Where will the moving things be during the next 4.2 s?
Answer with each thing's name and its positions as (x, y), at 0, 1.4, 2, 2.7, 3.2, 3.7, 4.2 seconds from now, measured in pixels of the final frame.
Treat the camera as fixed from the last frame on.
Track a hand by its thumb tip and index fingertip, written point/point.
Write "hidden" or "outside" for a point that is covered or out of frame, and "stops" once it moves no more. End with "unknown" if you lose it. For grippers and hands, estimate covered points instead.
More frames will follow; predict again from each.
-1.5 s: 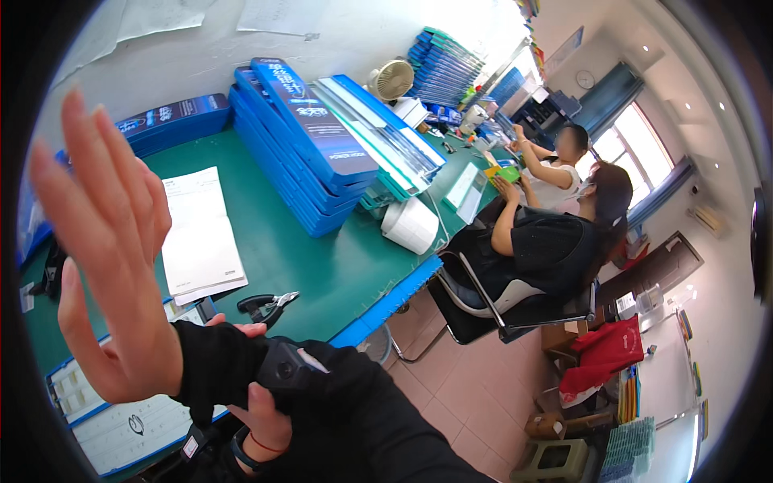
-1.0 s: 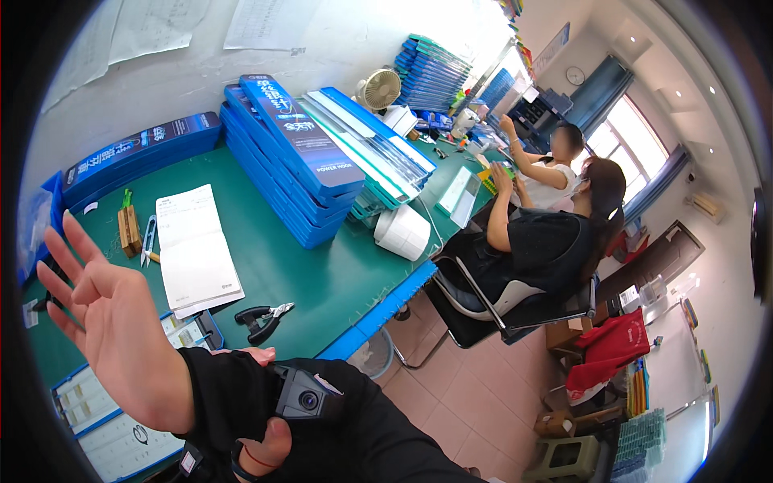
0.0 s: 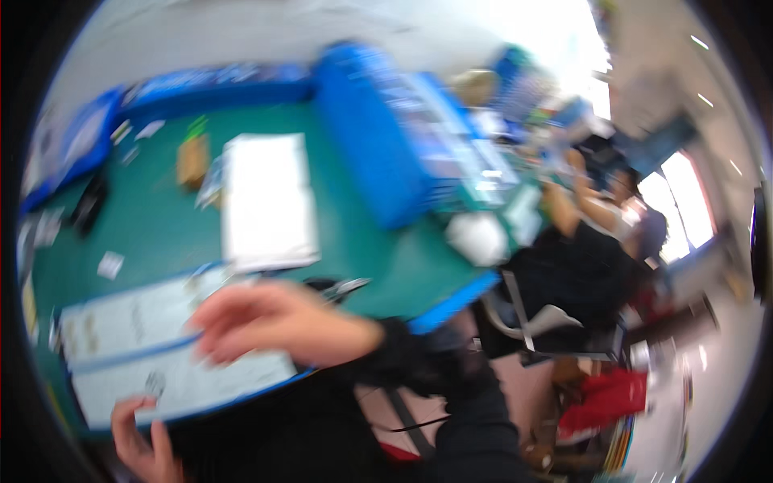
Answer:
left hand: (153, 423)/(140, 399) (164, 398)/(158, 388) (165, 338)/(141, 303) (142, 378)/(136, 377) (86, 392)/(70, 379) (94, 394)/(81, 378) (97, 399)/(84, 381)
right hand: (228, 345)/(198, 325) (228, 199)/(235, 203) (149, 216)/(150, 226) (132, 316)/(106, 288) (138, 282)/(118, 278) (89, 368)/(94, 364) (92, 372)/(99, 367)

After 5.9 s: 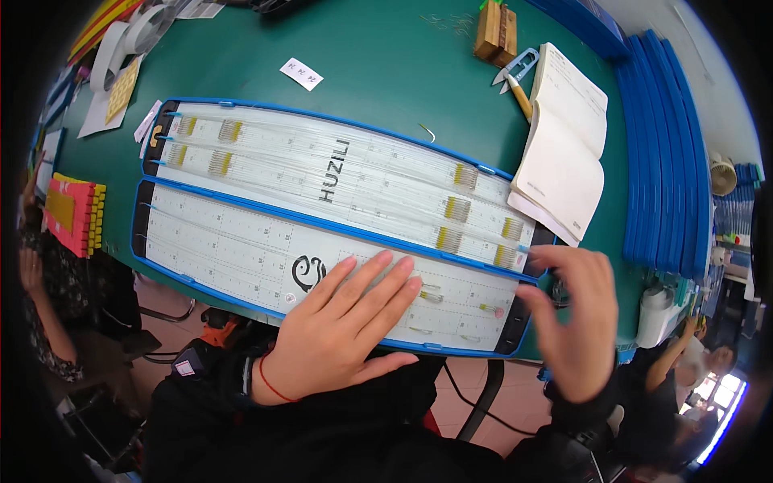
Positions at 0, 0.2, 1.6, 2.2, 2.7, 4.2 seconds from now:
black-handled pliers: (559, 293) (559, 293) (511, 322) (507, 322) (506, 319) (568, 328)
left hand: (413, 350)/(417, 285) (415, 354)/(420, 285) (421, 349)/(413, 284) (416, 352)/(412, 301) (419, 348)/(396, 320) (444, 377)/(454, 308)
right hand: (514, 300)/(527, 273) (545, 322)/(569, 263) (598, 304)/(567, 301) (599, 303)/(567, 301) (596, 300)/(565, 298) (493, 316)/(496, 313)

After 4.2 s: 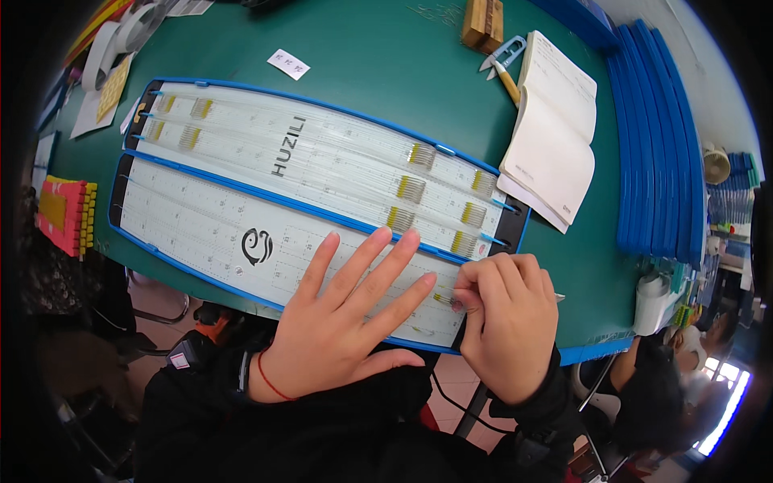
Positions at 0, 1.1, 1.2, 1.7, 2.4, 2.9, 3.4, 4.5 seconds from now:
black-handled pliers: (557, 297) (509, 310) (509, 310) (508, 314) (503, 316) (504, 321) (501, 321) (563, 292)
right hand: (471, 290)/(472, 286) (604, 305)/(567, 301) (605, 305)/(567, 301) (597, 301)/(566, 310) (598, 306)/(561, 312) (603, 318)/(566, 315) (597, 317)/(562, 316) (604, 362)/(617, 358)

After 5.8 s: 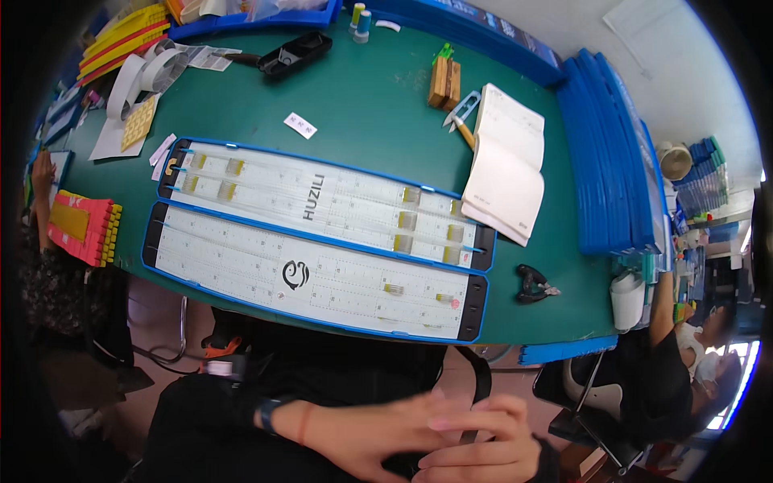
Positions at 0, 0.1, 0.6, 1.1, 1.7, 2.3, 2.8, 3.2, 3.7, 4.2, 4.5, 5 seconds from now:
black-handled pliers: (534, 285) (534, 285) (534, 285) (534, 285) (534, 285) (534, 285) (534, 285) (534, 285) (534, 285) (534, 285) (534, 285) (494, 295)
loose gold fishing hook: hidden hidden hidden hidden hidden hidden hidden (388, 146) (407, 147) (430, 149) stops
left hand: (418, 478)/(463, 443) outside (226, 294)/(243, 314) (234, 298)/(240, 283) (182, 241)/(174, 214) (178, 245)/(175, 218) (187, 259)/(193, 222) (207, 276)/(207, 226) (192, 271)/(190, 220) (401, 337)/(399, 286) (410, 346)/(404, 286) (415, 346)/(400, 284)
right hand: (438, 473)/(437, 472) (525, 480)/(531, 460) (454, 140)/(473, 115) (280, 281)/(271, 269) (203, 212)/(215, 212) (203, 214)/(215, 214) (278, 224)/(262, 208) (395, 136)/(394, 130) (468, 246)/(468, 240) (465, 284)/(464, 269) (533, 319)/(546, 270) (545, 286)/(552, 258)

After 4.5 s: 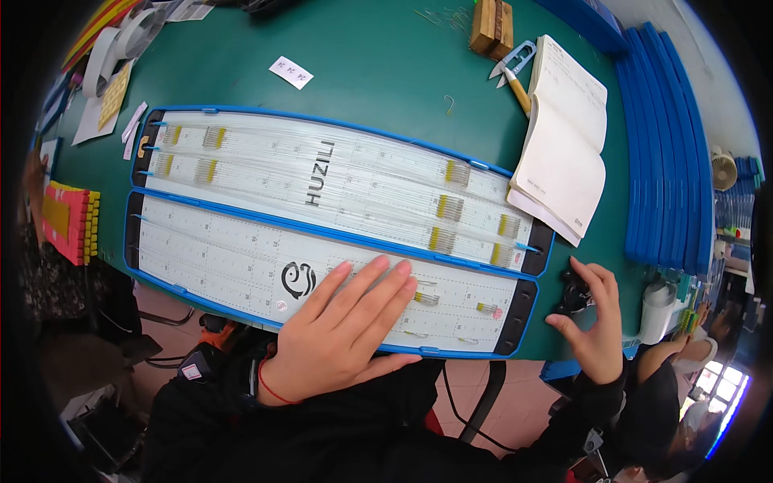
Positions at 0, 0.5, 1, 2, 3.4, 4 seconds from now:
black-handled pliers: (574, 293) (524, 327) (496, 313) hidden hidden (597, 276)
light blue thread snips: (513, 63) (513, 63) (513, 63) (520, 70) (500, 113) (489, 150)
thin fishing line with hook: hidden hidden hidden (382, 143) (336, 164) (344, 175)
left hand: (412, 354)/(406, 285) (418, 355)/(402, 284) (421, 358)/(406, 286) (355, 143)/(353, 138) (296, 192)/(285, 175) (300, 198)/(288, 180)
right hand: (556, 320)/(578, 266) (592, 330)/(602, 281) (570, 290)/(545, 289) (541, 82)/(528, 50) (552, 118)/(495, 74) (532, 146)/(488, 113)

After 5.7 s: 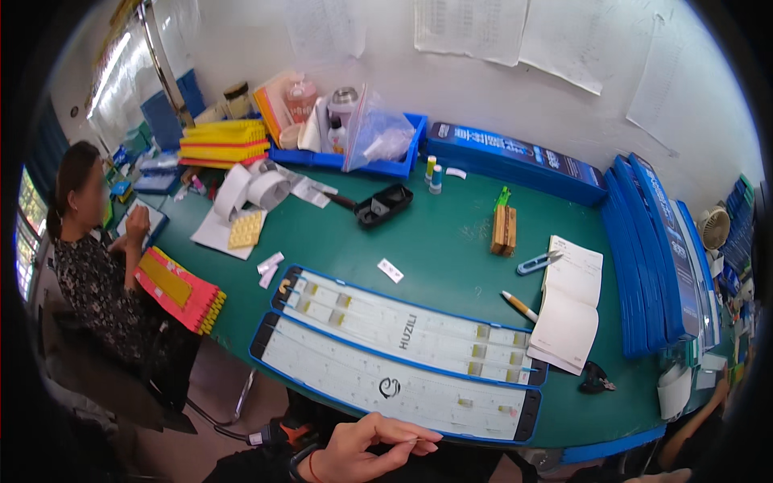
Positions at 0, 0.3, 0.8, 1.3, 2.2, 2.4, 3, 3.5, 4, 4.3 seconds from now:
black-handled pliers: (595, 380) (595, 380) (595, 380) (595, 380) (530, 397) (516, 390) (503, 399) (504, 399) (504, 400) (515, 399)
thin fishing line with hook: hidden (458, 437) (465, 409) (466, 389) stops
left hand: (413, 448)/(417, 433) (435, 455)/(453, 436) (439, 435)/(452, 416) (461, 437)/(451, 391) (455, 434)/(442, 414) (455, 435)/(438, 418) (455, 436)/(433, 422) stops

